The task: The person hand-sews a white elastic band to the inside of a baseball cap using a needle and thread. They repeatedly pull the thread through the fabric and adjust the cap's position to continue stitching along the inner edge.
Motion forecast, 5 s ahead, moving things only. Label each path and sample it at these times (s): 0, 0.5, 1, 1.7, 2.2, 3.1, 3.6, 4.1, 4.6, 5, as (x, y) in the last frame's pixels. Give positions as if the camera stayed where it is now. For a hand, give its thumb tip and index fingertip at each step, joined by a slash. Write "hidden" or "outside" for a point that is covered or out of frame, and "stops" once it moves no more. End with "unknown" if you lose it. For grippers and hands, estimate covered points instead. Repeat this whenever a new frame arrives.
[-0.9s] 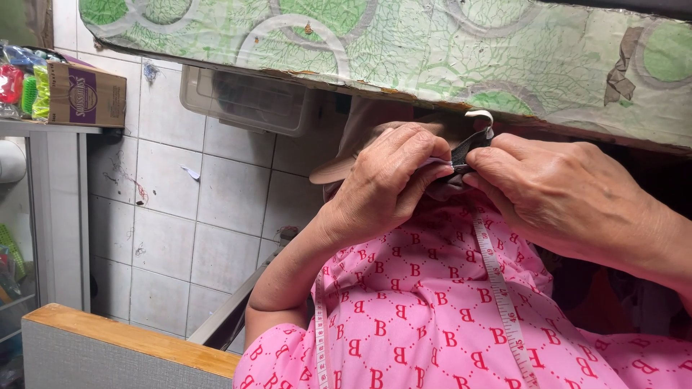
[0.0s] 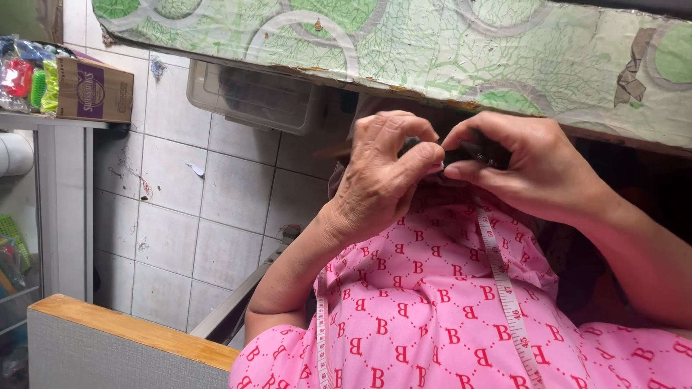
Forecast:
tan baseball cap: (427, 160) (421, 150) (423, 158) (425, 157) (426, 159) (428, 159) (415, 149) (412, 158) (419, 160) (426, 173)
white elastic band: (440, 165) (412, 156) (432, 161) (440, 157) (441, 159) (439, 158) (419, 150) (421, 157) (423, 163) (425, 169)
black thread snips: (487, 151) (482, 148) (504, 150) (476, 137) (474, 138) (482, 152) (470, 168) (478, 168) (488, 172) (489, 165)
left hand: (430, 154)/(438, 161) (435, 157)/(415, 159) (433, 158)/(426, 160) (436, 158)/(435, 161) (437, 158)/(435, 162) (429, 155)/(433, 162) (426, 153)/(414, 156) (432, 179)/(427, 176) (429, 171)/(422, 167) (425, 170)/(410, 175)
right hand: (448, 171)/(448, 152) (445, 162)/(456, 151) (465, 155)/(477, 142) (456, 171)/(469, 152) (457, 172)/(475, 164) (448, 164)/(453, 151) (438, 165)/(446, 163) (447, 171)/(448, 147) (447, 175)/(457, 148) (457, 156)/(464, 146)

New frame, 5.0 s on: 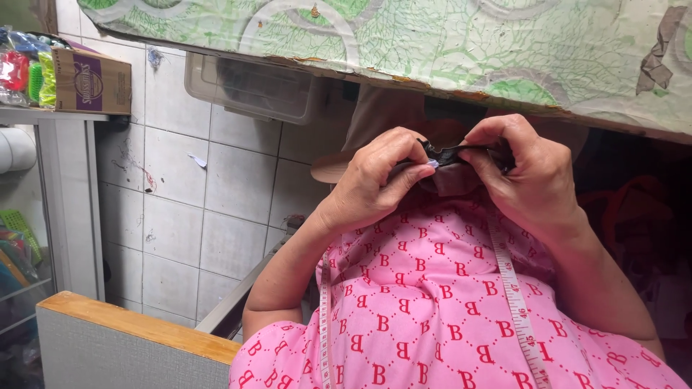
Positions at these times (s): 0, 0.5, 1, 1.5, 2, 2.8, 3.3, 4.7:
tan baseball cap: (432, 168) (433, 163) (436, 165) (435, 165) (429, 146) (420, 147) (413, 166) (440, 173)
white elastic band: (431, 164) (442, 162) (444, 161) (436, 157) (427, 154) (435, 174) (390, 150) (422, 154)
black thread snips: (500, 158) (476, 149) (477, 150) (474, 147) (504, 141) (541, 151) (481, 146) (509, 157)
left hand: (432, 165)/(416, 171) (440, 162)/(432, 165) (443, 163)/(434, 167) (442, 170)/(434, 172) (399, 156)/(411, 156) (409, 157)/(388, 129) (382, 157)/(379, 135) (430, 161)/(450, 156)
right hand: (465, 148)/(473, 138) (459, 176)/(468, 163) (462, 173)/(475, 172) (462, 168)/(471, 175) (465, 140)/(465, 131) (489, 165)/(505, 150) (451, 148)/(445, 134) (468, 170)/(467, 160)

